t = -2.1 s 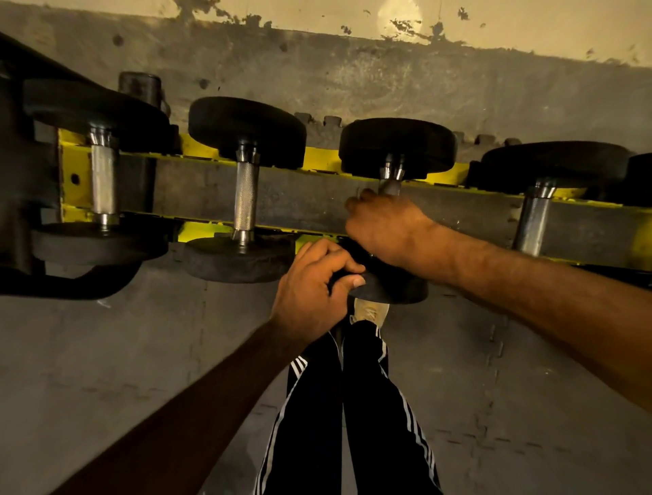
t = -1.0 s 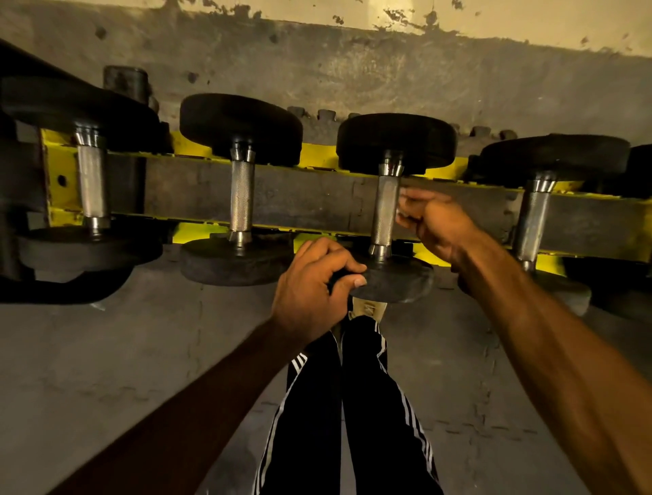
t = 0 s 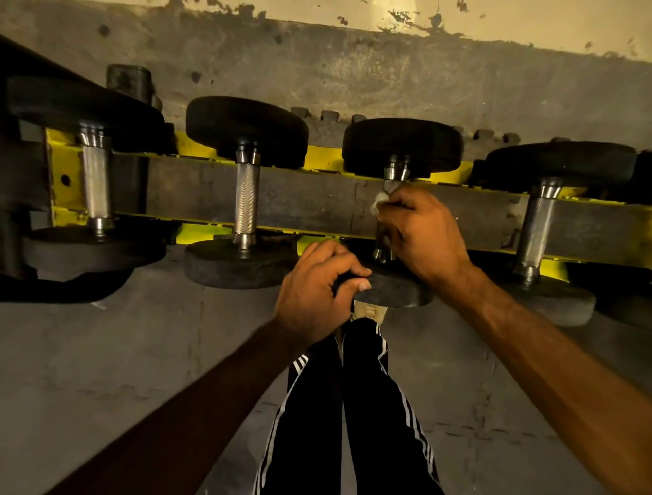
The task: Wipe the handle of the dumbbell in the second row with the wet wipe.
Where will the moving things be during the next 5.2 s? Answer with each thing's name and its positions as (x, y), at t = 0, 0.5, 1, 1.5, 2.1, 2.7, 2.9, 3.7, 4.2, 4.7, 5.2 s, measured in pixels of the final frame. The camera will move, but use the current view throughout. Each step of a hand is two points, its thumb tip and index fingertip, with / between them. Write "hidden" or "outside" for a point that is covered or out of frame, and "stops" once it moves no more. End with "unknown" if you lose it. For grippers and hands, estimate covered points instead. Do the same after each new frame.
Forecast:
crumpled white wet wipe: (380, 202) hidden hidden hidden (365, 243) (400, 250) (403, 249) (370, 196) (392, 218) (418, 245) (560, 285)
left hand: (365, 279)/(363, 274) (360, 276)/(358, 270) (362, 277)/(361, 269) (359, 279)/(358, 272) (359, 278)/(358, 272) (361, 278)/(361, 274) (360, 279)/(361, 274) (364, 277)/(362, 274) (363, 276)/(363, 271) (403, 283)/(401, 223) (542, 272)/(553, 258)
right hand: (389, 220)/(384, 211) (378, 190)/(377, 181) (392, 256)/(387, 253) (356, 245)/(360, 244) (386, 244)/(370, 238) (399, 259)/(395, 253) (396, 258)/(395, 251) (375, 202)/(376, 194) (367, 221)/(363, 214) (425, 245)/(425, 236) (571, 288)/(564, 259)

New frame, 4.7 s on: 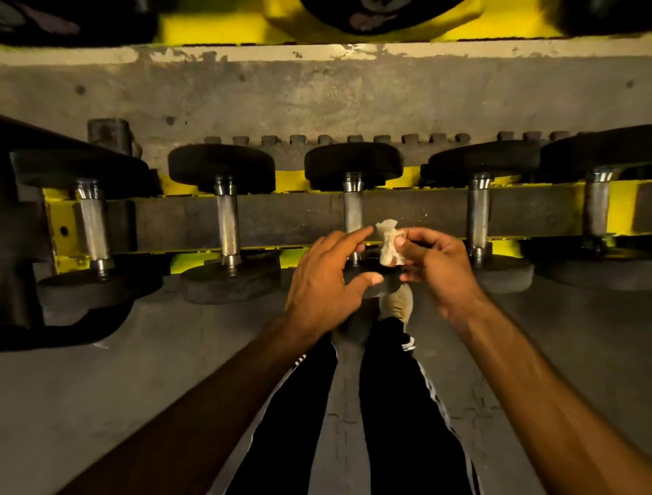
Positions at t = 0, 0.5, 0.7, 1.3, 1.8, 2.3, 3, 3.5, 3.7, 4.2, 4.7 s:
crumpled white wet wipe: (388, 243) (503, 261) (544, 245) (503, 248) (503, 248) (502, 249) (512, 256) (499, 229) (495, 231) (491, 253) (496, 246)
left hand: (379, 276)/(371, 227) (489, 253)/(495, 240) (526, 238)/(528, 227) (502, 273)/(493, 262) (487, 276)/(484, 264) stops
right hand: (395, 242)/(393, 235) (510, 262)/(503, 239) (552, 263)/(546, 229) (504, 252)/(510, 253) (469, 244)/(470, 243) (498, 254)/(503, 249) (514, 254)/(513, 249) (505, 223)/(502, 216) (500, 239)/(495, 225) (503, 252)/(493, 247) (510, 248)/(498, 245)

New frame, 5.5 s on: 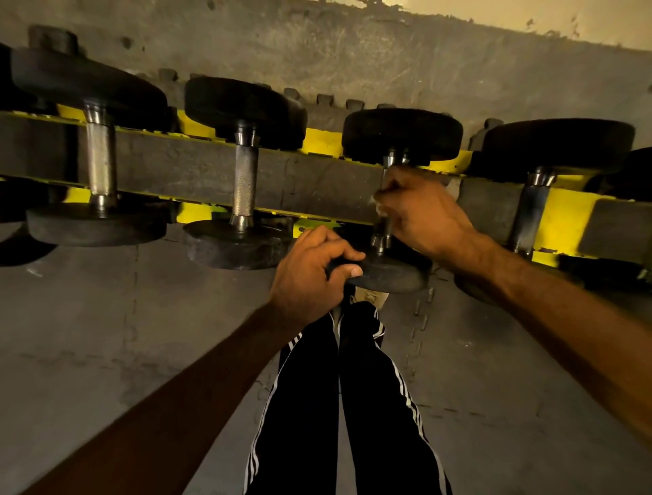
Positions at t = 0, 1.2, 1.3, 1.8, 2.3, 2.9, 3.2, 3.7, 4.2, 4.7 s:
crumpled white wet wipe: (375, 202) (397, 238) (402, 215) (375, 203) (380, 216) (387, 235) (381, 197) (378, 207) (376, 217) (389, 216)
right hand: (390, 214)/(382, 206) (393, 235)/(399, 234) (398, 220)/(401, 214) (397, 207)/(385, 197) (392, 220)/(376, 215) (386, 241)/(389, 236) (392, 207)/(377, 193) (372, 218)/(367, 209) (388, 209)/(383, 208) (387, 214)/(385, 208)

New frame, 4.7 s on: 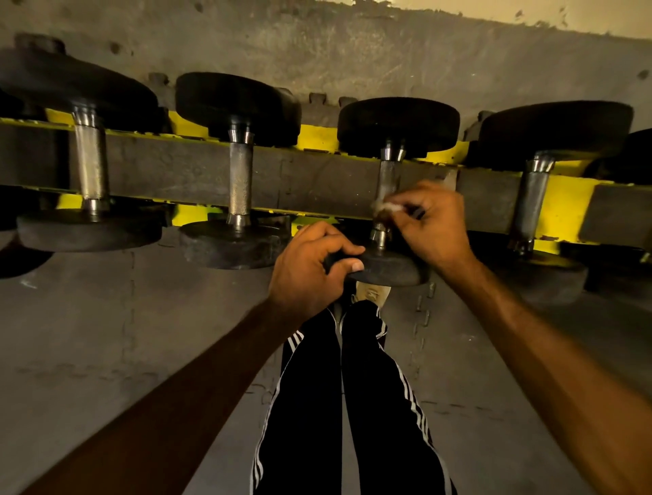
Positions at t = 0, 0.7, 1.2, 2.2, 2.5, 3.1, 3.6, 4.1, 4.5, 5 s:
crumpled white wet wipe: (389, 209) (378, 154) (402, 151) (401, 168) (400, 194) (403, 187) (405, 181) (391, 172) (371, 167) (371, 186)
right hand: (387, 207)/(385, 201) (398, 163)/(380, 159) (403, 160)/(404, 150) (408, 169)/(406, 157) (397, 197)/(402, 184) (402, 188)/(390, 179) (403, 184)/(408, 170) (396, 183)/(394, 167) (394, 179)/(382, 162) (379, 179)/(378, 176)

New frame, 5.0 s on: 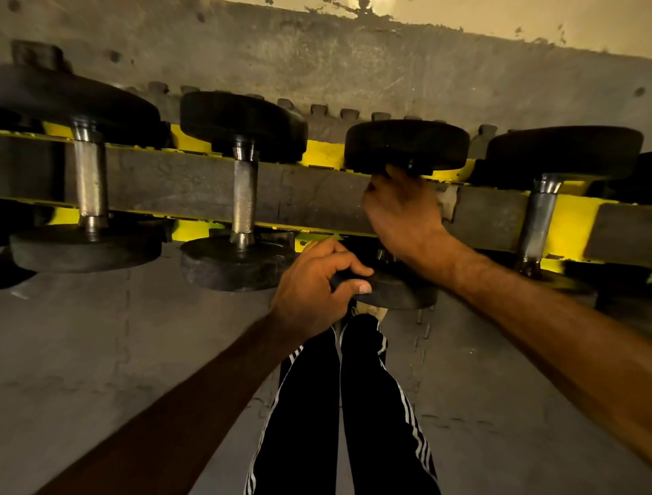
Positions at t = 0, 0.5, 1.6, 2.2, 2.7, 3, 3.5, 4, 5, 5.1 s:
crumpled white wet wipe: (377, 207) (377, 225) (406, 237) (392, 174) (379, 180) (416, 182) (412, 220) (407, 263) hidden hidden
left hand: (368, 283)/(371, 268) (368, 281)/(370, 269) (367, 280)/(370, 267) (368, 282)/(369, 269) (368, 285)/(369, 272) (367, 280)/(369, 268) (368, 281)/(368, 267) (373, 294)/(373, 251) unknown
right hand: (385, 201)/(383, 198) (393, 248)/(383, 232) (410, 236)/(401, 226) (401, 192)/(399, 177) (395, 191)/(391, 185) (413, 186)/(418, 172) (390, 197)/(388, 195) (408, 263)/(408, 255) unknown

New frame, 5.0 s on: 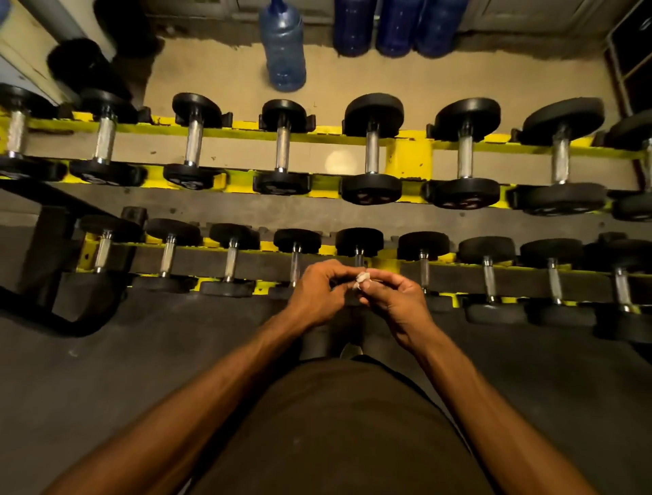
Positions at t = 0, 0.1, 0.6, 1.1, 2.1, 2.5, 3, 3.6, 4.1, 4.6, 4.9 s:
crumpled white wet wipe: (362, 280) (371, 284) (386, 304) (378, 287) (338, 230) (348, 230) (385, 259) (360, 279) hidden hidden hidden
left hand: (351, 283)/(362, 267) (365, 291)/(375, 270) (376, 309)/(380, 297) (375, 293)/(374, 284) (334, 227)/(338, 225) (333, 227)/(340, 226) (367, 272)/(368, 268) (358, 289)/(353, 283) (358, 295)/(353, 289) stops
right hand: (362, 285)/(364, 274) (372, 289)/(370, 279) (399, 306)/(384, 298) (379, 286)/(378, 282) (337, 238)/(339, 220) (350, 232)/(353, 223) (387, 256)/(385, 252) (362, 279)/(364, 281) (353, 279)/(355, 279) (370, 283)/(363, 280) (373, 290)/(369, 285)

